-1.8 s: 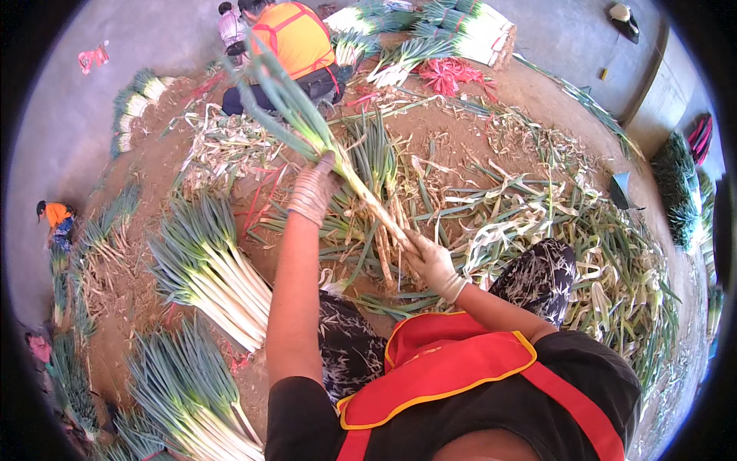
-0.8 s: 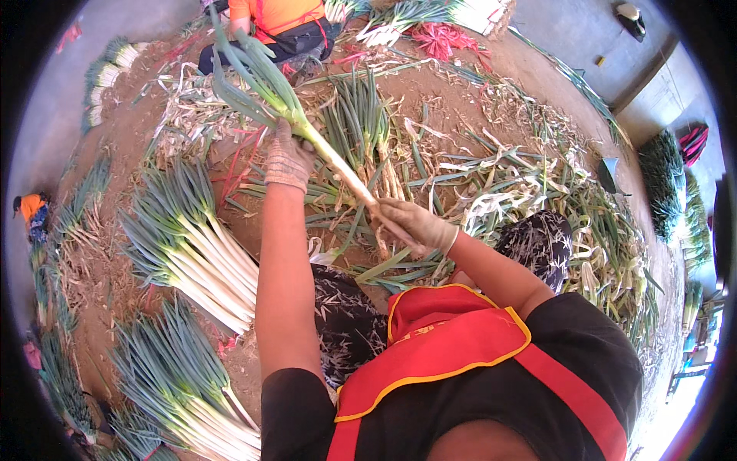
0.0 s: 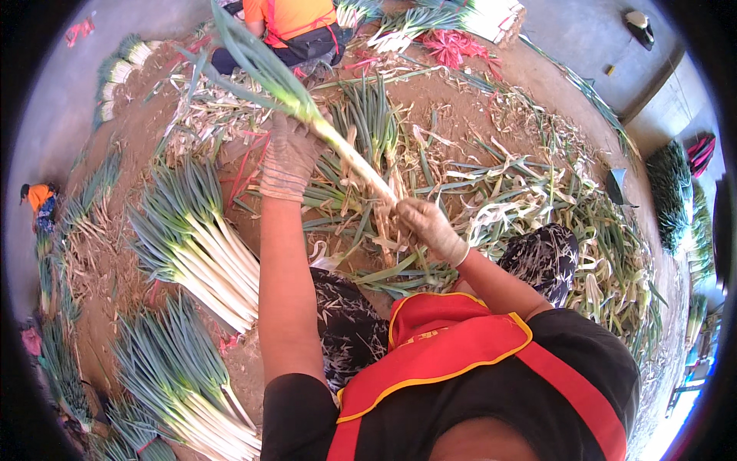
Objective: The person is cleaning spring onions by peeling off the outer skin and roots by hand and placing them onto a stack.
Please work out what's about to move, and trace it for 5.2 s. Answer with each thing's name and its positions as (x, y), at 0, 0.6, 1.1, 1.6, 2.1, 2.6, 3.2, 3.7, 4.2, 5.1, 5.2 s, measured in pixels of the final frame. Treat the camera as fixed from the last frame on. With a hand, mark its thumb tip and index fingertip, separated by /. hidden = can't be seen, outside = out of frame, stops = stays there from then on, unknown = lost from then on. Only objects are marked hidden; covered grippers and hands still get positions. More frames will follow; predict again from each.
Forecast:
spring onion: (328, 133) (289, 156) (279, 169) (286, 148) (308, 137) (299, 144) (294, 116) (304, 119) (326, 146) (276, 166) (286, 167)
left hand: (275, 108)/(307, 105) (257, 124)/(272, 121) (231, 137)/(246, 132) (257, 125)/(268, 117) (292, 124)/(301, 113) (275, 125)/(291, 111) (315, 132)/(326, 138) (253, 110)/(299, 105) (300, 118)/(315, 115) (226, 130)/(244, 126) (238, 127)/(256, 126)
right hand: (400, 208)/(392, 217) (334, 171)/(337, 162) (409, 220)/(410, 216) (350, 185)/(343, 200) (312, 138)/(312, 137) (310, 139)/(309, 139) (348, 175)/(352, 178) (369, 177)/(367, 197) (329, 148)/(330, 154) (421, 249)/(413, 242) (394, 218)/(380, 211)

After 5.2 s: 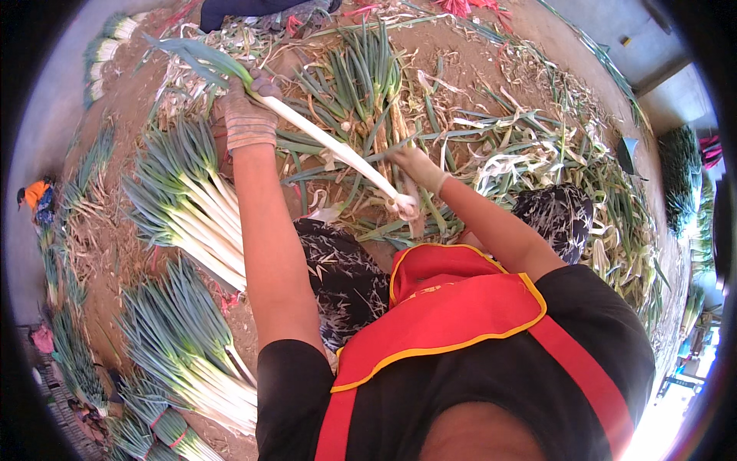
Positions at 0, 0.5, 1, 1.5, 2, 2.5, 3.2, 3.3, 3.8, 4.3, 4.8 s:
spring onion: (282, 109) (260, 115) (258, 104) (242, 101) (227, 100) (167, 155) (198, 217) (198, 224) (198, 224) (198, 224) hidden
left hand: (229, 73)/(248, 69) (201, 93)/(228, 86) (246, 83)/(257, 87) (224, 85)/(238, 79) (244, 76)/(256, 82) (172, 130)/(176, 130) (237, 230)/(215, 225) (241, 234)/(217, 229) (263, 253)/(237, 256) (284, 282)/(281, 284) (268, 284)/(261, 276)
right hand: (399, 163)/(385, 155) (410, 171)/(394, 183) (367, 186)/(364, 168) (390, 173)/(386, 155) (308, 138)/(307, 147) (404, 208)/(407, 210) (424, 231)/(428, 236) (421, 231)/(427, 238) (423, 238)/(425, 243) (428, 239)/(433, 245) (425, 218)/(426, 214)

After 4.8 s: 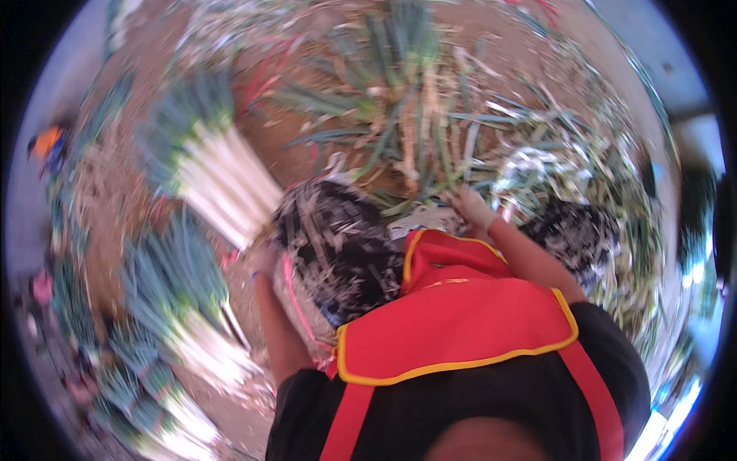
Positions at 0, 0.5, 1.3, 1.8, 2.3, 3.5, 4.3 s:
spring onion: (433, 92) (433, 92) (434, 91) (452, 81) (469, 67) (376, 63) (357, 50)
left hand: (272, 241)/(266, 231) (405, 40)/(404, 28) (381, 74)/(376, 70) (373, 70)/(368, 68) (398, 63)/(402, 68) (352, 24)/(359, 21) (331, 18)/(333, 15)
right hand: (448, 200)/(449, 195) (575, 114)/(579, 108) (440, 170)/(439, 169) (465, 163)/(458, 160) (576, 247)/(555, 225) (420, 102)/(418, 106) (439, 150)/(430, 135)

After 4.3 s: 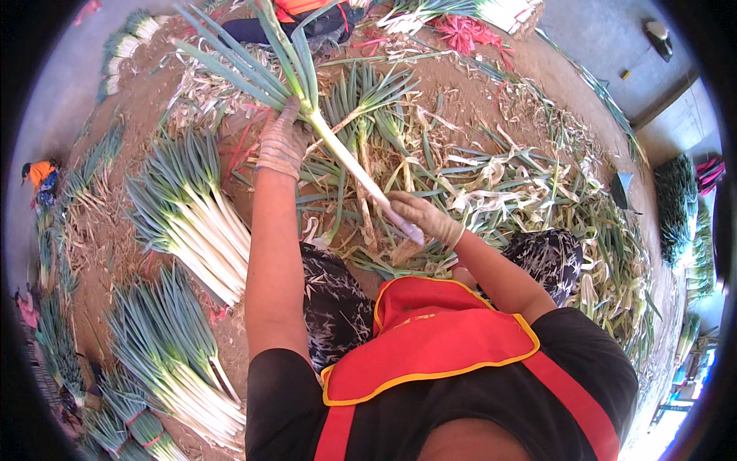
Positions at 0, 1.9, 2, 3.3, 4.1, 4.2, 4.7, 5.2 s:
spring onion: (320, 124) (330, 127) (330, 129) (296, 136) (261, 139) (255, 140) (247, 118) (254, 102)
left hand: (295, 99)/(297, 95) (311, 98)/(324, 96) (311, 99)/(325, 96) (253, 95)/(279, 88) (244, 114)/(257, 117) (238, 115)/(250, 117) (226, 111)/(244, 108) (265, 97)/(279, 103)
right hand: (396, 206)/(387, 195) (351, 133)/(343, 140) (351, 133)/(341, 140) (349, 187)/(334, 188) (354, 221)/(353, 223) (369, 240)/(365, 238) (387, 238)/(386, 213) (318, 178)/(307, 176)

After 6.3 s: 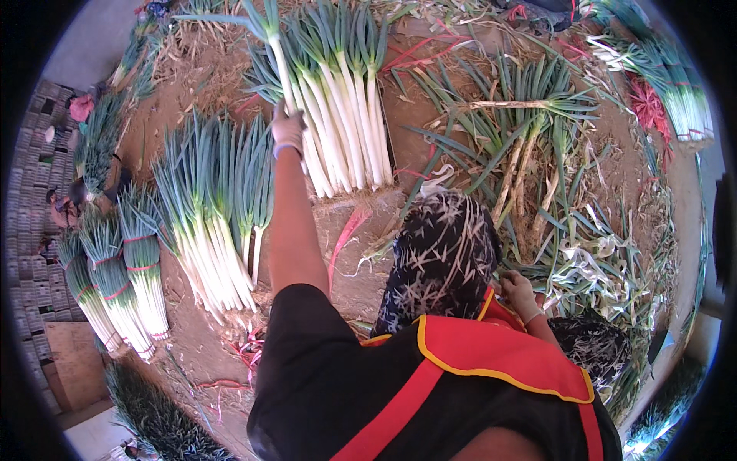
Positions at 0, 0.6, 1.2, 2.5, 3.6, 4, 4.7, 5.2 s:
spring onion: (282, 71) (292, 113) (267, 101) (271, 93) (304, 112) (313, 112) stops
spring onion: (556, 167) (556, 167) (556, 167) (556, 167) (556, 167) (556, 167) (556, 167) (552, 182)
left hand: (299, 117)/(284, 105) (303, 149)/(289, 144) (279, 134)/(271, 132) (291, 132)/(284, 128) (320, 150)/(305, 142) (315, 147)/(299, 137) (344, 235)/(343, 234) (372, 216)/(369, 207)
right hand: (502, 279)/(501, 276) (497, 276)/(495, 274) (497, 278)/(495, 275) (491, 279)/(490, 279) (491, 278)/(490, 278) (489, 280)/(489, 282) (553, 224)/(561, 219) (535, 225)/(534, 219)

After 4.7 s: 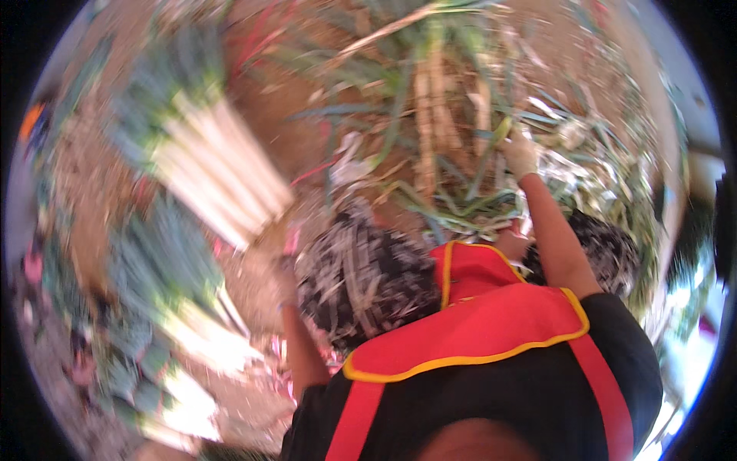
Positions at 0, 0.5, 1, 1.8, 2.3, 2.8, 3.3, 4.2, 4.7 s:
spring onion: (507, 115) (483, 88) (533, 78) (549, 96) (511, 40) (495, 7) hidden (467, 37) (382, 14)
left hand: (288, 259)/(288, 256) (303, 225)/(297, 216) (292, 210)/(291, 202) (569, 68)/(568, 48) outside outside (533, 67)/(509, 65) outside outside
right hand: (502, 139)/(508, 128) (483, 139)/(479, 133) (528, 141)/(523, 134) (522, 224)/(527, 195) (552, 98)/(542, 89) (531, 158)/(514, 145) (604, 151)/(582, 124) (501, 98)/(504, 80) (479, 200)/(484, 185)

